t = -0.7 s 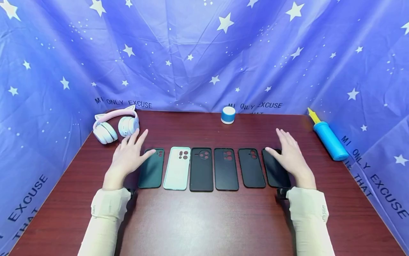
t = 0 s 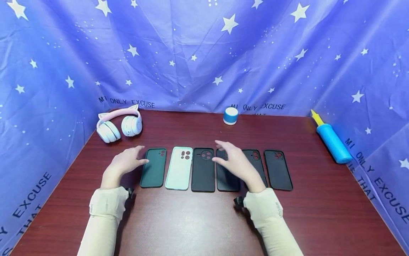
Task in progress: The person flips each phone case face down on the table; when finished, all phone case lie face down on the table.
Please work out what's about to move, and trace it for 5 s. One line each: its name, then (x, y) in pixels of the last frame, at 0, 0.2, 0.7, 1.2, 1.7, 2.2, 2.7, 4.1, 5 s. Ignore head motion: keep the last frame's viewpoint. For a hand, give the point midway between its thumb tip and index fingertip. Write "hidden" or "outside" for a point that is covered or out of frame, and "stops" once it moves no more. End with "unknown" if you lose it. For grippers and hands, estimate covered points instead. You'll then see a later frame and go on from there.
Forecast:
left hand: (148, 154) (148, 156) (150, 158) (150, 158) (150, 159) (148, 163) (147, 159) (149, 155) (153, 159)
right hand: (217, 150) (205, 154) (180, 160) (165, 160) (161, 164) (160, 165) (159, 165) (154, 166) (155, 162)

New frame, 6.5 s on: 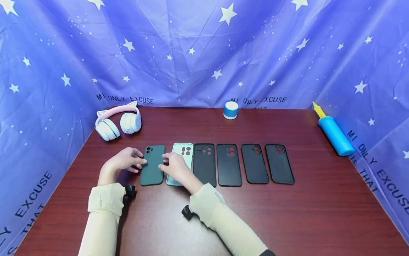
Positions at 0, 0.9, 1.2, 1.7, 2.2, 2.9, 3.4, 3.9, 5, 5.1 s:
left hand: (146, 160) (165, 150) (172, 150) (175, 158) (174, 160) (171, 155) (171, 154) (172, 153) (176, 150) (176, 150)
right hand: (162, 161) (180, 144) (190, 146) (191, 157) (190, 157) (189, 157) (183, 161) (180, 160) stops

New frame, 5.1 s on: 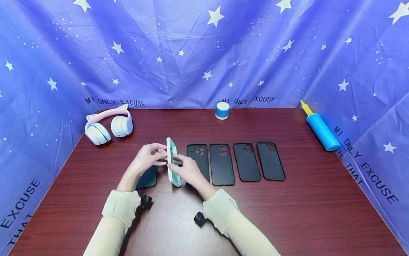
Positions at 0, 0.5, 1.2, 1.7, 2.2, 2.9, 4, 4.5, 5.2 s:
left hand: (169, 152) (169, 154) (166, 158) (164, 158) (163, 158) (178, 149) (191, 154) stops
right hand: (172, 160) (173, 158) (178, 158) (182, 161) (183, 161) (202, 153) (208, 150) (209, 150) (203, 152)

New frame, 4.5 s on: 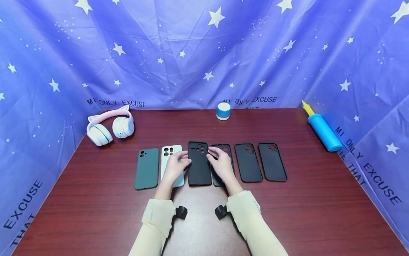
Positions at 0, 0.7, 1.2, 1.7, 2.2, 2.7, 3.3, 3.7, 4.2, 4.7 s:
right hand: (210, 151) (204, 152) (203, 154) (202, 153) (200, 151) (199, 151) (200, 153) (205, 152) stops

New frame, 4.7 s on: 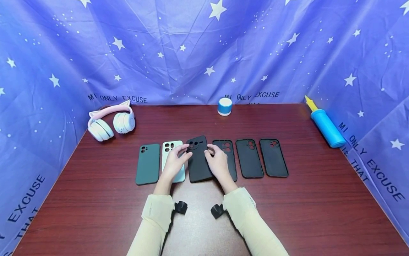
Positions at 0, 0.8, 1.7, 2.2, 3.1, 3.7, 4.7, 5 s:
left hand: (192, 149) (192, 148) (205, 147) (216, 152) (219, 152) (216, 153) (220, 149) (222, 150)
right hand: (209, 147) (209, 146) (233, 144) (236, 151) (234, 150) (232, 151) (230, 149) (228, 148)

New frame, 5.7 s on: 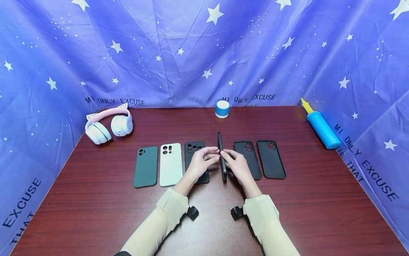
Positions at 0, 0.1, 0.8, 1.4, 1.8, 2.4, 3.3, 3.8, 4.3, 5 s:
left hand: (222, 153) (221, 154) (219, 157) (219, 156) (218, 154) (234, 151) (245, 155) (244, 153) (240, 150) (241, 150)
right hand: (225, 150) (225, 150) (233, 149) (236, 153) (237, 152) (257, 148) (260, 150) (259, 150) (258, 150) (252, 149)

